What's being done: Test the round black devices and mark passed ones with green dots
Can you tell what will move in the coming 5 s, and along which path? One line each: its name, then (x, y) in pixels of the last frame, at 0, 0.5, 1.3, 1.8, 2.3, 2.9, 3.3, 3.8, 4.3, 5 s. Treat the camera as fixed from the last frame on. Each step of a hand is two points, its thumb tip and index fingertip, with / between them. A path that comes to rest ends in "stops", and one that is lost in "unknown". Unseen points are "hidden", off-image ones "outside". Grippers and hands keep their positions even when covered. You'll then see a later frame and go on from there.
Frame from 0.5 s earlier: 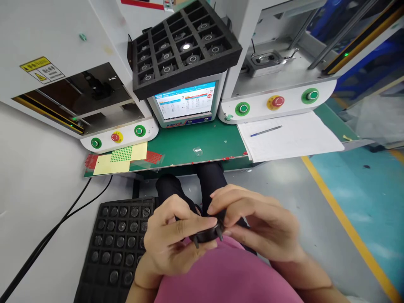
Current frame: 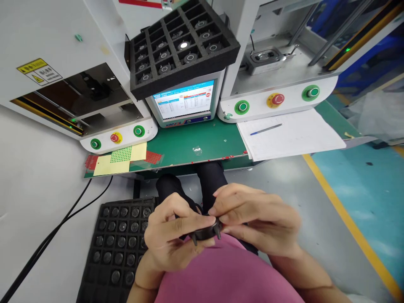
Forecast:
round black watch-like device: (206, 230) (207, 232) (212, 229) (189, 207) (172, 192) (177, 194) (177, 195) (168, 204) (190, 216) (198, 223)
left hand: (213, 239)/(215, 217) (213, 238)/(216, 221) (206, 237)/(205, 225) unknown

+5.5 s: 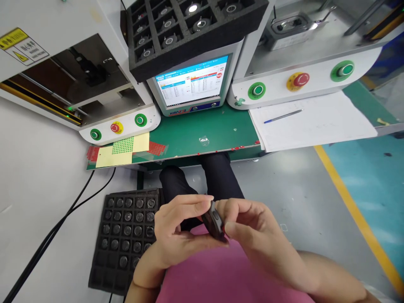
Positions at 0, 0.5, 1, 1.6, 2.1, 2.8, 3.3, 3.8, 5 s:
round black watch-like device: (214, 222) (215, 222) (208, 192) (215, 201) (226, 205) (190, 219) (150, 267) (199, 283) (184, 137)
left hand: (227, 238)/(214, 204) (221, 237)/(213, 207) (200, 185)/(220, 184) (219, 199)/(228, 199) (228, 205)/(239, 199) (193, 218)/(205, 215) (142, 254)/(162, 255) (193, 269)/(210, 283) (184, 132)/(186, 136)
right hand: (220, 224)/(230, 238) (223, 226)/(235, 217) (245, 184)/(243, 192) (221, 197)/(207, 187) (227, 198)/(217, 195) (196, 210)/(180, 202) (148, 288)/(142, 252) outside/(204, 277) (206, 150)/(205, 149)

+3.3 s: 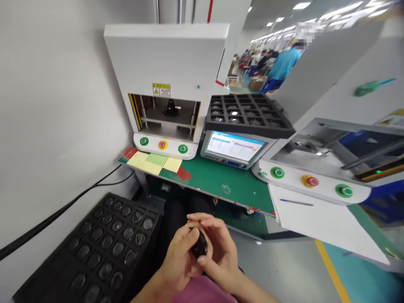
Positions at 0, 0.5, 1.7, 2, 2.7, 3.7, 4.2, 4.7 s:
round black watch-like device: (199, 245) (230, 298) (218, 174) (216, 176) (215, 176) (216, 176) (212, 177) (211, 175)
small red sticker: hidden hidden hidden hidden (259, 202) (256, 216) (234, 195) (234, 162)
left hand: (199, 228)/(204, 245) (226, 278)/outside (217, 171)/(217, 175) (217, 173)/(217, 177) (217, 174)/(217, 177) (218, 174)/(217, 177) (214, 177)/(214, 175) (209, 174)/(213, 176)
right hand: (201, 257)/(202, 225) outside/(239, 287) (233, 194)/(231, 193) (224, 192)/(222, 196) (260, 200)/(260, 207) (258, 219)/(252, 218) (241, 198)/(233, 198) (238, 118)/(241, 107)

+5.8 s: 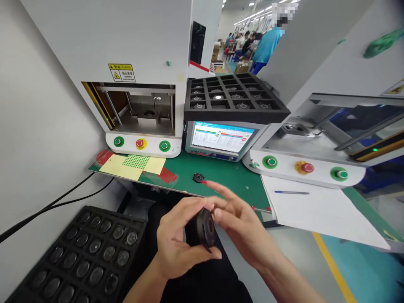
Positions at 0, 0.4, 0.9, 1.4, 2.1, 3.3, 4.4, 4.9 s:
round black watch-like device: (205, 228) (210, 231) (214, 255) (209, 232) (211, 234) (198, 226) (218, 238) (210, 244)
small red sticker: (204, 182) (211, 197) (198, 206) (219, 231) (216, 233) (198, 218) hidden (205, 226)
left hand: (224, 265)/(208, 203) (215, 245)/(205, 214) (211, 273)/(223, 237) (215, 252)/(206, 210) (215, 252)/(208, 214) (201, 219)/(206, 225) (217, 239)/(229, 228) (204, 223)/(216, 241)
right hand: (217, 211)/(206, 186) (213, 227)/(211, 200) (218, 253)/(201, 204) (220, 227)/(221, 236) (216, 228)/(219, 239) (215, 223)/(204, 214) (219, 225)/(213, 227) (211, 264)/(222, 217)

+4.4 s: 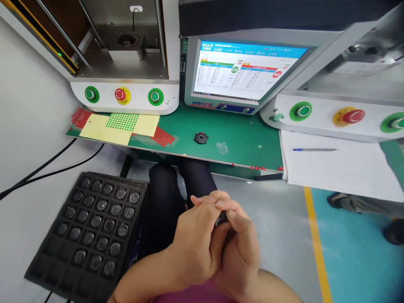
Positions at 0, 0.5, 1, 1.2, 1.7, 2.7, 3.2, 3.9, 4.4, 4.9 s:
round black watch-like device: (201, 138) (201, 138) (201, 138) (201, 138) (201, 138) (204, 124) (201, 133) (201, 133) (201, 133) (203, 130)
round black watch-like device: (221, 218) (210, 234) (206, 237) (203, 235) (207, 227) (288, 153) (244, 128) (242, 122) (242, 126) (248, 126)
round black watch-like device: (128, 40) (128, 40) (128, 40) (128, 40) (128, 40) (128, 40) (128, 40) (115, 13) (171, 137) hidden
left hand: (220, 221)/(239, 211) (203, 208)/(221, 232) (204, 207)/(216, 233) (202, 210)/(215, 226) (205, 204)/(211, 219) (215, 129)/(215, 122) (181, 109)/(181, 113) (125, 16)/(116, 19) (177, 139)/(181, 131) (206, 134)/(208, 126)
right hand: (224, 206)/(217, 212) (212, 269)/(234, 206) (206, 263)/(226, 221) (201, 264)/(219, 240) (199, 248)/(236, 244) (269, 159)/(284, 164) (238, 133)/(243, 129) (238, 130)/(240, 125) stops

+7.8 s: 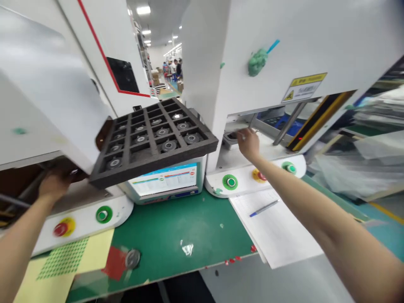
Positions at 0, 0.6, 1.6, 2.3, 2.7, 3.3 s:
round black watch-like device: (239, 136) (234, 145) hidden hidden hidden hidden
round black watch-like device: (133, 258) (130, 268) outside outside outside outside
right hand: (231, 136)/(230, 140) (167, 207)/(171, 201) unknown

